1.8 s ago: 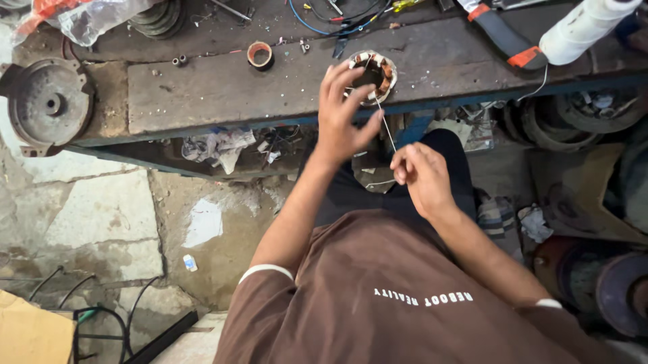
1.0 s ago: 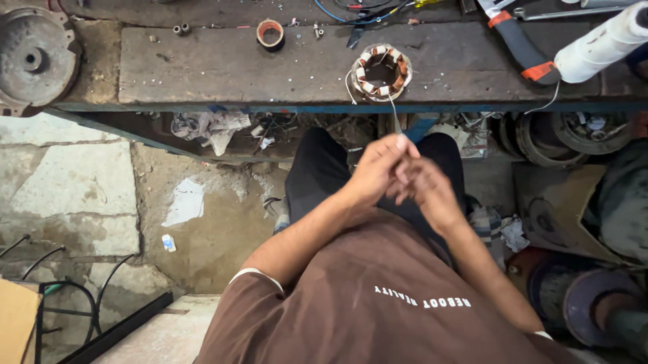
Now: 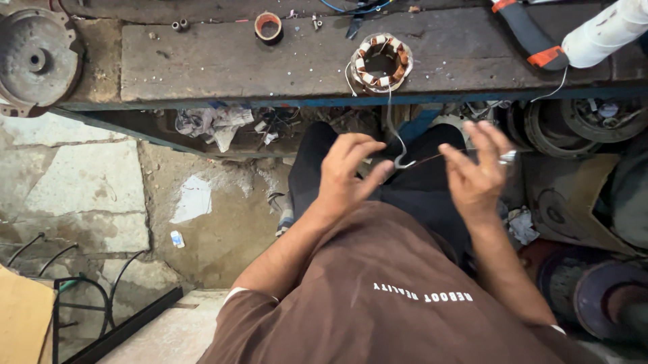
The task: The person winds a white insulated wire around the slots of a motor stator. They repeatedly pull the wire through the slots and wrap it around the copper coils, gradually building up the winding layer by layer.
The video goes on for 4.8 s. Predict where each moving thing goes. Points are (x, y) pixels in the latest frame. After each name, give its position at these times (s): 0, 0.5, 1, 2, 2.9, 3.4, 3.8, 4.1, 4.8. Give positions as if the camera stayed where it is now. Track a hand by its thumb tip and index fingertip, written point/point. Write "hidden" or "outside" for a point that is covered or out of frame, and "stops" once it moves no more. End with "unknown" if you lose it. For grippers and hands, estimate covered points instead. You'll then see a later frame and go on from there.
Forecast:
white insulated wire: (396, 140) (372, 123) (401, 143) (401, 111) (395, 95) (420, 110) (410, 104) (414, 96) (362, 90)
left hand: (388, 165)/(379, 146) (403, 162)/(396, 157) (347, 41)/(334, 37) (349, 45)/(335, 44) (350, 45)/(336, 44) (352, 44)/(338, 45) (353, 46)/(339, 47) (354, 45)/(339, 47) (368, 57)/(351, 42)
right hand: (451, 155)/(445, 147) (420, 136)/(418, 130) (445, 36)/(445, 29) (414, 43)/(414, 38) (408, 32)/(405, 29) (428, 31)/(426, 29) (414, 36)/(412, 34) (421, 35)/(418, 32) (396, 62)/(392, 51)

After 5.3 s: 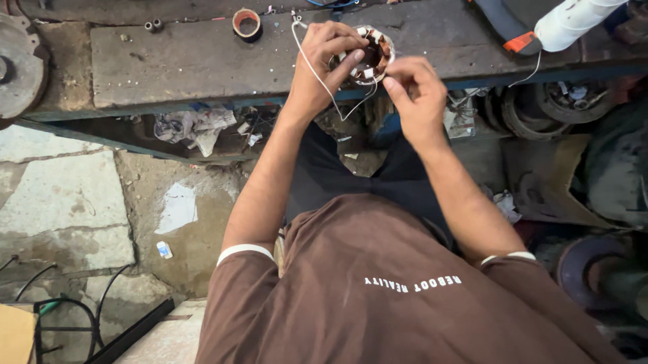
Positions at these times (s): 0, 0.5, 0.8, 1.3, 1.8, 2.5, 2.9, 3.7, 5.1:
white insulated wire: (328, 93) (332, 125) (334, 134) (324, 168) (334, 139) (366, 92) (409, 96) (388, 95) (381, 119)
left hand: (361, 55)/(363, 43) (369, 61)/(366, 55) (371, 63)/(367, 56) (370, 66)/(366, 60) (377, 69)/(370, 66) (370, 70)/(358, 33) (371, 68)/(351, 29) (371, 72)/(360, 62) (369, 76)/(371, 69)
right hand: (387, 81)/(391, 70) (369, 105)/(374, 96) (379, 97)/(381, 94) (353, 132)/(358, 125) (376, 97)/(385, 86) (437, 90)/(425, 94) (530, 167)/(517, 170) (407, 132)/(414, 114) (393, 154)/(390, 152)

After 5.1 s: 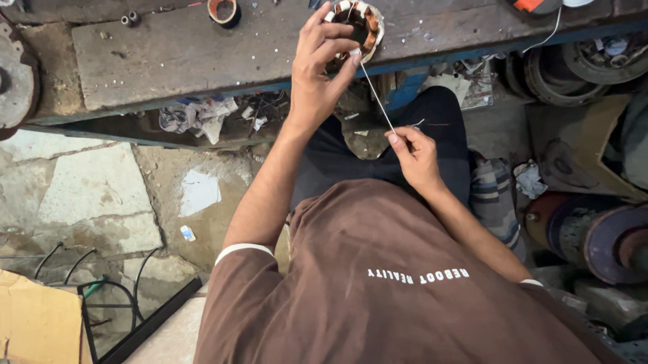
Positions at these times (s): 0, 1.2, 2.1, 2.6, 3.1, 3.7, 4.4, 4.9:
white insulated wire: (378, 99) (382, 100) (390, 102) (392, 101) (396, 101) (383, 107) (401, 143) (379, 130)
left hand: (355, 55)/(355, 47) (361, 57)/(360, 43) (372, 75)/(362, 37) (372, 76)/(365, 58) (371, 73)/(363, 53) (361, 76)/(320, 24) (396, 146)/(399, 128) (345, 97)/(325, 75)
right hand: (393, 136)/(390, 134) (417, 128)/(417, 149) (419, 124)/(422, 146) (427, 116)/(432, 139) (431, 122)/(437, 144) (414, 134)/(410, 154) (432, 148)/(425, 153) (464, 140)/(459, 137)

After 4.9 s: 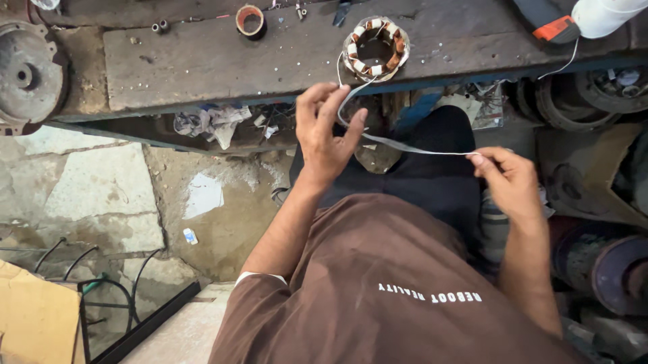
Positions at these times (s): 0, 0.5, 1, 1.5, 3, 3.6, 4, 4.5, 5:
white insulated wire: (390, 144) (362, 171) (353, 121) (383, 144) (391, 130) (419, 104) (425, 122) (343, 118) (345, 106)
left hand: (363, 110)/(347, 87) (400, 77)/(364, 9) (414, 172)/(408, 134) (374, 138)/(371, 145) (289, 50)/(281, 52) (292, 46)/(271, 38) (292, 45)/(271, 37) (309, 47)/(284, 32) (349, 47)/(349, 38)
right hand: (474, 159)/(469, 156) (407, 194)/(402, 197) (418, 168)/(414, 164) (426, 168)/(419, 163) (403, 18)/(401, 14) (413, 13)/(403, 17) (409, 28)/(401, 27) (374, 64)/(371, 39) (381, 88)/(382, 72)

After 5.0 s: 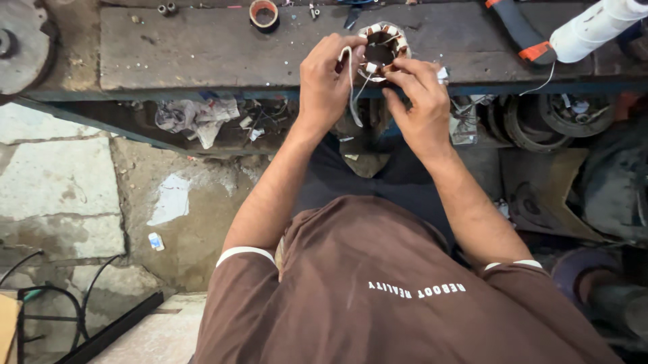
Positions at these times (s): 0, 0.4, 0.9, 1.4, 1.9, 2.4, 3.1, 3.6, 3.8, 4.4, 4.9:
motor stator with copper coils: (382, 51) (378, 53) (401, 61) (397, 61) (383, 60) (381, 60) (385, 58) stops
white insulated wire: (353, 106) (368, 60) (428, 114) (413, 157) (400, 103) (394, 128) (387, 131) (387, 121) (384, 121) (379, 143) (383, 151)
left hand: (363, 51)/(364, 43) (380, 49)/(371, 29) (400, 62)/(408, 48) (373, 78)/(378, 65) (376, 95)/(375, 54) (380, 93)/(362, 35) (383, 93)/(367, 41) (378, 89)/(360, 52) (374, 147)/(364, 120) (281, 154)/(271, 164) (372, 151)/(362, 152)
right hand: (387, 92)/(391, 76) (404, 81)/(404, 71) (510, 179)/(514, 175) (510, 214)/(517, 208) (396, 133)/(403, 110) (390, 162)/(382, 163) (388, 171)/(389, 185) (402, 145)/(400, 169) (398, 156)/(385, 167) (414, 143)/(412, 137) (407, 148)/(405, 149)

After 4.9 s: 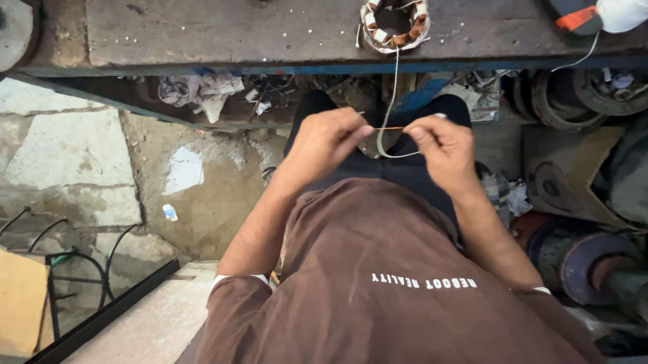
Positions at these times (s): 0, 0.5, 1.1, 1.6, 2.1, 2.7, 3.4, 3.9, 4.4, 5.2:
motor stator with copper coils: (395, 21) (395, 21) (395, 21) (395, 21) (395, 21) (395, 21) outside (387, 4) (383, 1) (395, 6)
white insulated wire: (383, 129) (387, 157) (437, 141) (413, 94) (413, 28) (396, 45) (383, 52) (346, 95) (356, 77) (420, 92)
left hand: (370, 130)/(360, 131) (369, 118)/(368, 134) (375, 107)/(381, 121) (387, 73)/(383, 71) outside outside (386, 8)/outside (386, 14)/(382, 8) (383, 2)/outside (375, 32)/(381, 21)
right hand: (411, 126)/(408, 127) (458, 101)/(453, 110) (387, 116)/(388, 104) (419, 36)/(417, 32) outside outside (400, 30)/(402, 11) (422, 45)/(417, 52) (417, 86)/(418, 94) (483, 174)/(496, 161)

